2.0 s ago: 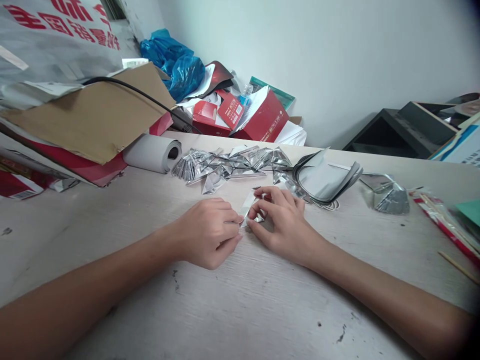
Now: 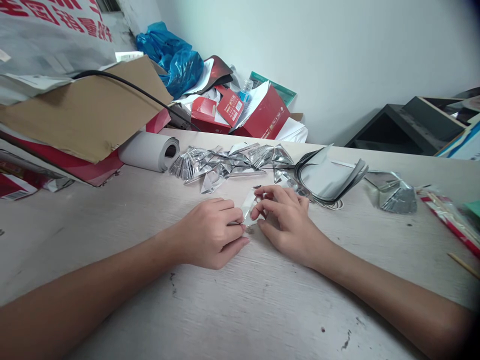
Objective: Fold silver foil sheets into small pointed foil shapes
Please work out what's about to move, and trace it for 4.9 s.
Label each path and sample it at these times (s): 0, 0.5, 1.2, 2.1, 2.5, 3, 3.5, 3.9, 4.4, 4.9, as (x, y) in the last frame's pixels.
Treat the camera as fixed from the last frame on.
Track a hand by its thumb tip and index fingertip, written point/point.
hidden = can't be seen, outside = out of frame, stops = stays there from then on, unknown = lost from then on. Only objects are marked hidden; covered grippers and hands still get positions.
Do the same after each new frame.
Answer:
left hand: (246, 239)/(238, 237) (235, 217)/(225, 224) (224, 194)/(230, 196) (236, 224)/(242, 213) (235, 210)/(242, 208) (240, 230)/(243, 210) (236, 218)/(243, 208) (237, 234)/(245, 209) (240, 232)/(246, 220) (234, 223)/(245, 224)
right hand: (262, 219)/(252, 220) (283, 200)/(269, 194) (260, 213)/(253, 212) (257, 240)/(246, 236) (256, 239)/(246, 233) (255, 236)/(244, 231) (254, 236)/(245, 233) (257, 236)/(246, 230) (253, 235)/(251, 231) (262, 222)/(253, 222)

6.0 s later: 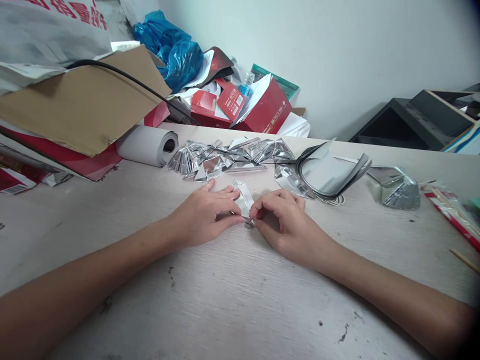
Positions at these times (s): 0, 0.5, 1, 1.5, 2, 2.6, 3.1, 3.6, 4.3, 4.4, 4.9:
left hand: (242, 219)/(239, 218) (243, 211)/(236, 214) (242, 209)/(236, 215) (242, 209)/(235, 215) (243, 209)/(236, 214) (244, 211)/(237, 215) (243, 211)/(237, 215) (243, 210)/(238, 213) (241, 209)/(241, 209) (240, 209)/(241, 209) (238, 211)/(243, 202)

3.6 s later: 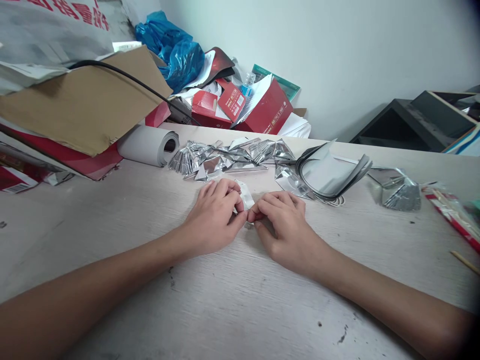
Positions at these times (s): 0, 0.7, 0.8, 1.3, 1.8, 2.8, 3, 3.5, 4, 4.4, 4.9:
left hand: (243, 210)/(238, 213) (241, 210)/(241, 210) (240, 210)/(241, 209) (238, 211)/(243, 202) (227, 210)/(245, 199) (236, 208)/(248, 203) (235, 208)/(248, 202) (241, 207)/(247, 200) stops
right hand: (262, 223)/(252, 224) (256, 221)/(254, 220) (256, 220)/(254, 222) (254, 220)/(248, 221) (254, 220)/(249, 222) (257, 221)/(244, 220) (262, 226)/(245, 225) (263, 224)/(248, 226) (262, 226)/(251, 228) (260, 228)/(253, 231) (262, 231)/(260, 236)

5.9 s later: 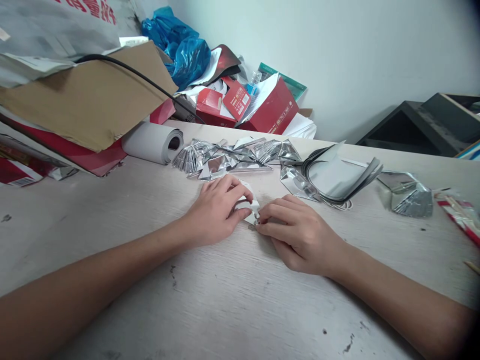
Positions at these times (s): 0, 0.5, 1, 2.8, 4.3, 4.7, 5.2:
small folded silver foil sheet: (251, 209) (251, 210) (248, 208) (248, 200) (249, 196) (249, 198) (246, 211)
left hand: (247, 207)/(251, 201) (246, 207)/(251, 201) (240, 208)/(256, 195) (236, 211)/(239, 213) (233, 200)/(241, 191) (237, 202)/(234, 197) (232, 212)/(223, 209)
right hand: (273, 229)/(263, 236) (275, 231)/(273, 243) (270, 242)/(252, 245) (268, 215)/(256, 212) (268, 203)/(258, 194) (265, 201)/(261, 197) (262, 213)/(263, 214)

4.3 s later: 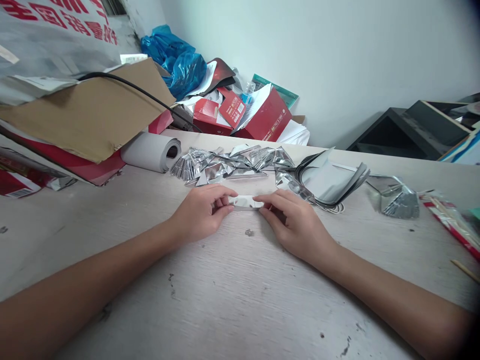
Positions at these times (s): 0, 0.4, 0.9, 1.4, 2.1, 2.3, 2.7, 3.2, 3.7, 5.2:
small folded silver foil sheet: (245, 202) (246, 204) (242, 217) (245, 215) (247, 219) (248, 227) stops
left hand: (230, 206)/(237, 197) (234, 208)/(231, 203) (229, 218)/(220, 216) (229, 222)/(227, 235) (237, 218)/(241, 222) (239, 220)/(239, 221) (238, 213)/(239, 203) (231, 211)/(238, 209) (230, 216)/(238, 218) (235, 228)/(236, 230)
right hand: (263, 208)/(254, 200) (261, 206)/(257, 203) (258, 218)/(259, 219) (258, 228)/(245, 227) (251, 241)/(245, 240) (247, 240)/(240, 221) (245, 240)/(239, 199) (244, 240)/(244, 193) (245, 239)/(242, 198) (246, 242)/(242, 201)

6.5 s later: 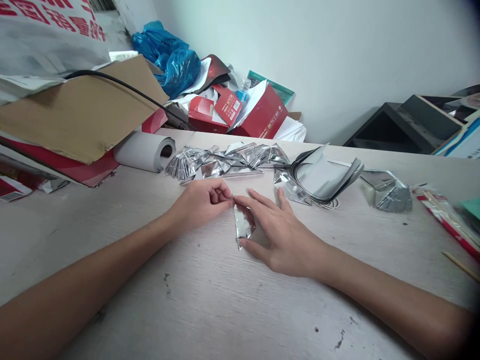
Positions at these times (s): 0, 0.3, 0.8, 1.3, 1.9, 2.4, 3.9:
left hand: (232, 202)/(228, 200) (233, 210)/(237, 213) (234, 235)/(228, 245) (240, 242)/(231, 248) (237, 242)/(237, 249) (235, 244)/(228, 260) (227, 212)/(233, 196)
right hand: (242, 239)/(234, 198) (242, 234)/(238, 197) (243, 232)/(236, 207) (243, 233)/(235, 207) (245, 228)/(238, 204) (245, 228)/(238, 205) (264, 231)/(239, 209)

